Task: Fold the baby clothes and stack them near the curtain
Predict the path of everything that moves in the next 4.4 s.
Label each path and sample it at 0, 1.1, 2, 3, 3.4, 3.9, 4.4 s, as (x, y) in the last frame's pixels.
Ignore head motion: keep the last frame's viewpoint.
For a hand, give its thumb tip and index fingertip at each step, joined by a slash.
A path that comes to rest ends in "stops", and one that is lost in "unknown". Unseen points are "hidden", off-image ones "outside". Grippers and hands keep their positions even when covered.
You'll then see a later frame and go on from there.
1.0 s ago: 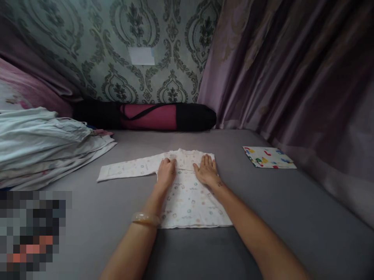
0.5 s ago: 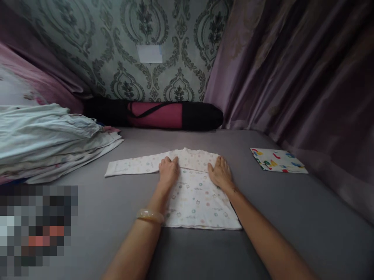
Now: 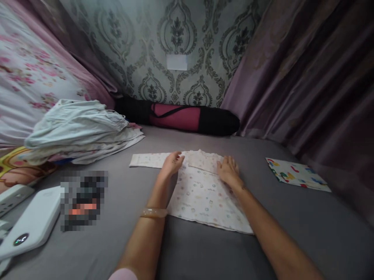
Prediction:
left hand: (182, 156)/(181, 154) (140, 147)/(140, 148) (186, 135)/(185, 138) (187, 160)/(191, 154) (189, 161)/(188, 155) (194, 163)/(188, 155) (202, 169)/(199, 159)
right hand: (218, 162)/(225, 157) (177, 160)/(183, 153) (198, 150)/(193, 151) (220, 162)/(217, 154) (224, 163)/(224, 159) (229, 165)/(229, 160) (217, 164)/(225, 159)

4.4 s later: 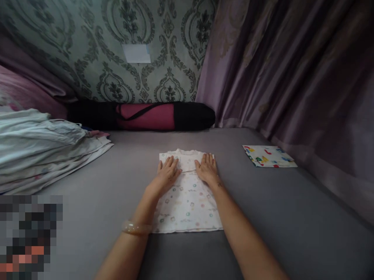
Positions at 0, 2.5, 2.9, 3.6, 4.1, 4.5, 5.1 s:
right hand: (197, 161)/(205, 155) (172, 164)/(172, 155) (190, 168)/(194, 158) (203, 174)/(204, 163) (222, 202)/(219, 194) (226, 215)/(230, 221) (237, 233)/(220, 211)

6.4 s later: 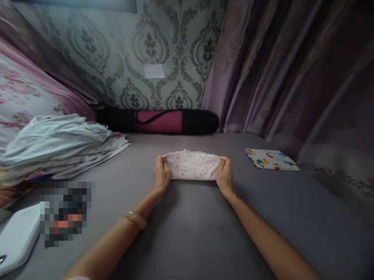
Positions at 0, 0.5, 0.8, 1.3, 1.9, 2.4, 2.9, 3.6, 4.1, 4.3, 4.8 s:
left hand: (165, 159)/(168, 160) (168, 150)/(169, 148) (169, 150)/(169, 149) (171, 151)/(171, 153) (171, 152)/(168, 154) (177, 165)/(175, 159) (175, 164)/(173, 159) (174, 164)/(173, 159) (172, 163)/(172, 159) (168, 163)/(171, 158) (163, 158)/(165, 156)
right hand: (223, 161)/(221, 158) (220, 153)/(220, 151) (217, 150)/(217, 150) (215, 153)/(216, 156) (217, 154)/(219, 158) (202, 159)/(205, 153) (200, 158)/(204, 152) (189, 159)/(192, 153) (177, 158)/(181, 151) (177, 158)/(181, 152) (167, 160)/(169, 153)

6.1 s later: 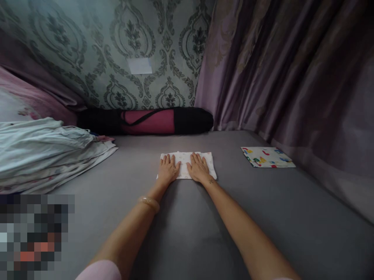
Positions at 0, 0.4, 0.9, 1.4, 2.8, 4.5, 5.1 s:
left hand: (180, 163)/(173, 156) (176, 164)/(168, 157) (168, 168)/(166, 161) (166, 168)/(165, 161) (158, 166)/(159, 166) (183, 164)/(187, 162) (187, 166)/(187, 159)
right hand: (188, 164)/(192, 155) (200, 163)/(205, 155) (198, 163)/(203, 155) (185, 162)/(189, 153) (186, 160)/(186, 153) (207, 165)/(209, 167) (209, 162)/(206, 159)

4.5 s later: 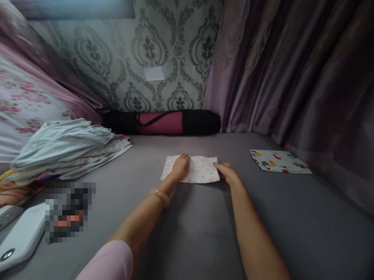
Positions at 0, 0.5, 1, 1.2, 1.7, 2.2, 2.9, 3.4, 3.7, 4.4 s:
white patterned long-sleeve baby shirt: (191, 170) (191, 168) (179, 166) stops
left hand: (188, 162)/(192, 161) (192, 165)/(193, 158) (192, 171)/(192, 158) (178, 166)/(176, 158) (164, 165)/(165, 171) (168, 168)/(166, 172) (164, 170)/(166, 167) (158, 166)/(162, 165) (155, 165)/(159, 163) (169, 164)/(162, 168)
right hand: (212, 165)/(213, 167) (214, 162)/(210, 158) (183, 155)/(182, 151) (180, 156)/(178, 154) (169, 161)/(171, 159) (174, 160)/(170, 160) (175, 161)/(180, 154) (166, 160)/(171, 153) (162, 165)/(167, 156) (178, 173)/(181, 164)

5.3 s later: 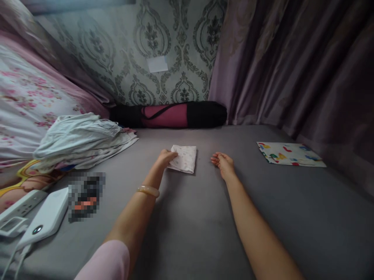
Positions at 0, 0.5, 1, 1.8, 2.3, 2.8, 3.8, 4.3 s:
white patterned long-sleeve baby shirt: (183, 159) (175, 146) (191, 162) stops
left hand: (177, 155)/(176, 156) (177, 143)/(176, 131) (199, 154)/(197, 148) (206, 157)/(206, 151) (190, 157)/(186, 150) (197, 158)/(195, 151) (181, 160)/(176, 161) (184, 156)/(178, 156)
right hand: (218, 154)/(216, 154) (217, 155)/(215, 154) (216, 155)/(214, 155) (216, 155)/(215, 155) (214, 155)/(213, 155) (215, 155)/(213, 155) (193, 160)/(199, 162) (197, 159)/(200, 157)

